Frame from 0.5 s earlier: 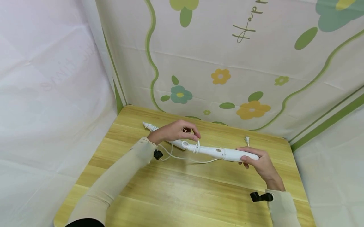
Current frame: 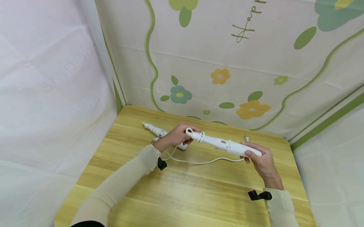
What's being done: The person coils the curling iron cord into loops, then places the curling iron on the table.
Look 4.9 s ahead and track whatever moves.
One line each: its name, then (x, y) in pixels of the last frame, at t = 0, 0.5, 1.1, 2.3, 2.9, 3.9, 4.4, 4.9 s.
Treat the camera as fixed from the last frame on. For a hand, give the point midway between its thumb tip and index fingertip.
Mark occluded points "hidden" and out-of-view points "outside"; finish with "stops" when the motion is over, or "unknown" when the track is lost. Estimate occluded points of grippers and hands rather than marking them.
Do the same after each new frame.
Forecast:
white curling iron with power cord: (226, 145) (230, 136) (233, 133) (222, 151) (225, 150) (224, 135) (227, 135) (218, 146)
left hand: (199, 135) (205, 136) (203, 139) (197, 133) (199, 138) (197, 143) (196, 146) (194, 139)
right hand: (246, 149) (247, 141) (250, 138) (241, 151) (246, 150) (242, 139) (243, 139) (234, 147)

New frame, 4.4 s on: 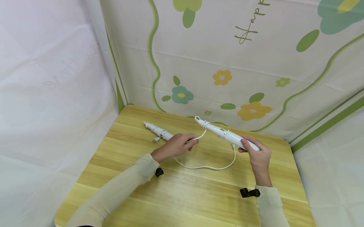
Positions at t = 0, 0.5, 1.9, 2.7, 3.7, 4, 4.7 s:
white curling iron with power cord: (228, 136) (219, 147) (217, 151) (219, 150) (228, 136) (232, 134) (220, 148)
left hand: (197, 146) (196, 139) (198, 132) (198, 132) (206, 140) (203, 147) (197, 141)
right hand: (244, 140) (236, 148) (234, 154) (235, 156) (243, 145) (245, 144) (236, 155)

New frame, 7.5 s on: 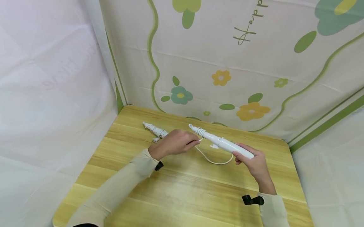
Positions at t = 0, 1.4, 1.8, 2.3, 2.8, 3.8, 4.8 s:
white curling iron with power cord: (222, 143) (220, 150) (223, 142) (226, 134) (228, 134) (216, 151) (221, 149)
left hand: (197, 146) (201, 142) (206, 141) (202, 146) (200, 146) (197, 138) (199, 145)
right hand: (236, 150) (239, 156) (240, 149) (240, 143) (241, 143) (232, 156) (240, 156)

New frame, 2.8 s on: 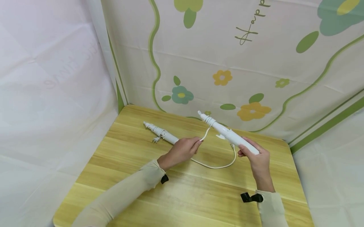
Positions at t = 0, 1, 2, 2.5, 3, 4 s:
white curling iron with power cord: (229, 134) (217, 151) (222, 149) (225, 145) (230, 133) (219, 151)
left hand: (201, 146) (198, 138) (200, 145) (207, 147) (206, 148) (200, 140)
right hand: (242, 143) (233, 156) (242, 156) (243, 151) (246, 142) (234, 155)

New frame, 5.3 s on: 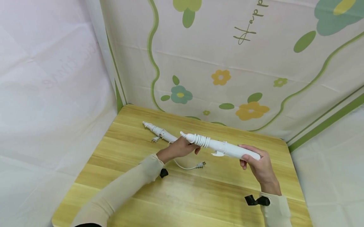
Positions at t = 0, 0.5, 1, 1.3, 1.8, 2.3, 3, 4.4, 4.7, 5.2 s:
white curling iron with power cord: (222, 147) (223, 140) (232, 133) (231, 135) (219, 149) (215, 156) (219, 150) (227, 137) (221, 143) (212, 156)
left hand: (203, 148) (208, 145) (208, 146) (207, 147) (199, 138) (198, 139) (202, 146) (204, 144) (203, 144) (200, 148)
right hand: (242, 152) (241, 147) (247, 141) (245, 143) (235, 154) (233, 159) (240, 154) (241, 144) (235, 148) (229, 158)

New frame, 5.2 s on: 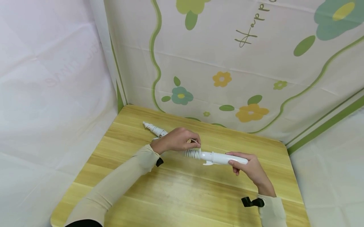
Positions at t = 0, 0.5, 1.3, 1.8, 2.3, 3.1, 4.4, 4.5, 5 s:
white curling iron with power cord: (212, 157) (215, 162) (221, 145) (229, 135) (224, 139) (212, 155) (213, 160) (216, 153) (219, 143)
left hand: (200, 148) (203, 152) (205, 148) (209, 147) (205, 149) (200, 152) (200, 151) (202, 151) (202, 154)
right hand: (229, 160) (234, 163) (242, 151) (247, 144) (239, 147) (229, 158) (235, 162) (236, 157) (235, 150)

